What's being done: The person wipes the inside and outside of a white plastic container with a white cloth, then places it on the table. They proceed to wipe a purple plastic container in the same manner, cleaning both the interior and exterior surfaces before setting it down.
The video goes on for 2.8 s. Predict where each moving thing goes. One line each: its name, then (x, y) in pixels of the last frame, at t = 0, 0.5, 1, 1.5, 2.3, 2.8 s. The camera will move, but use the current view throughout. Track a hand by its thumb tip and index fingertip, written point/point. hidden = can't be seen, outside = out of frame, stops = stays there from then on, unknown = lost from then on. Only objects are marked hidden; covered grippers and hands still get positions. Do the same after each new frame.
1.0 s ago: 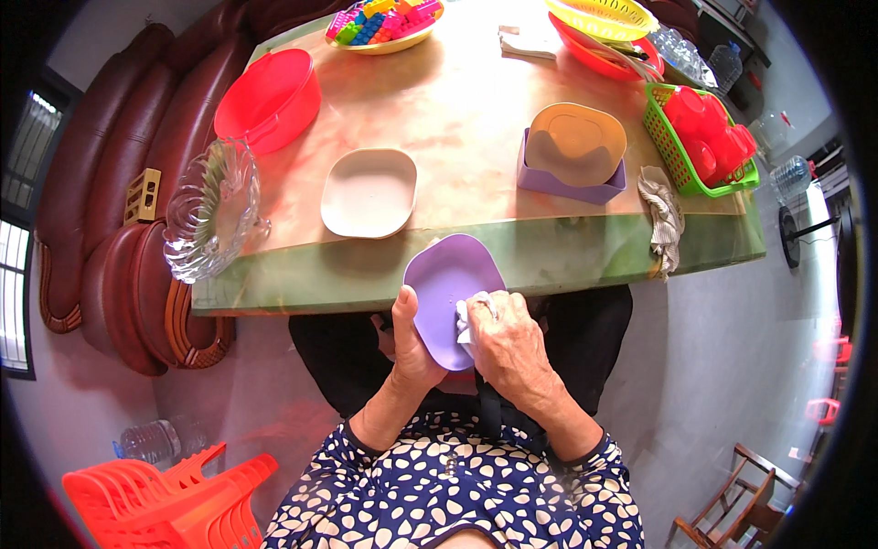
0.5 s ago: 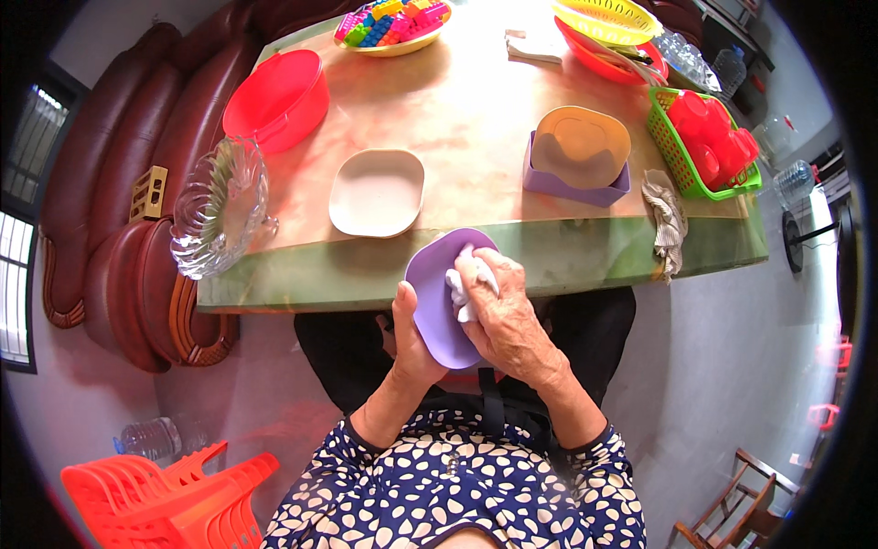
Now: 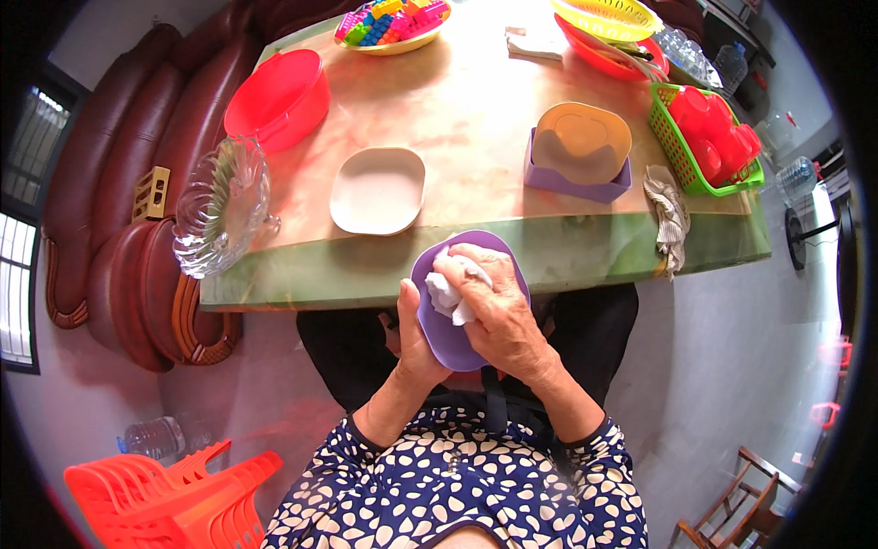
purple plastic dish: (468, 299) (460, 290) (454, 288) (424, 279) (497, 293) (605, 146)
crumpled white cloth: (454, 284) (458, 356) (478, 323) (539, 252) (544, 223) (544, 223)
left hand: (390, 278)/(465, 269) (392, 271)/(459, 254) (407, 279)/(450, 238) (342, 274)/(403, 230) (436, 275)/(492, 222) (519, 176)/(500, 153)
right hand: (459, 300)/(439, 265) (460, 375)/(436, 348) (479, 337)/(468, 319) (530, 272)/(530, 229) (545, 273)/(543, 263) (660, 171)/(664, 159)

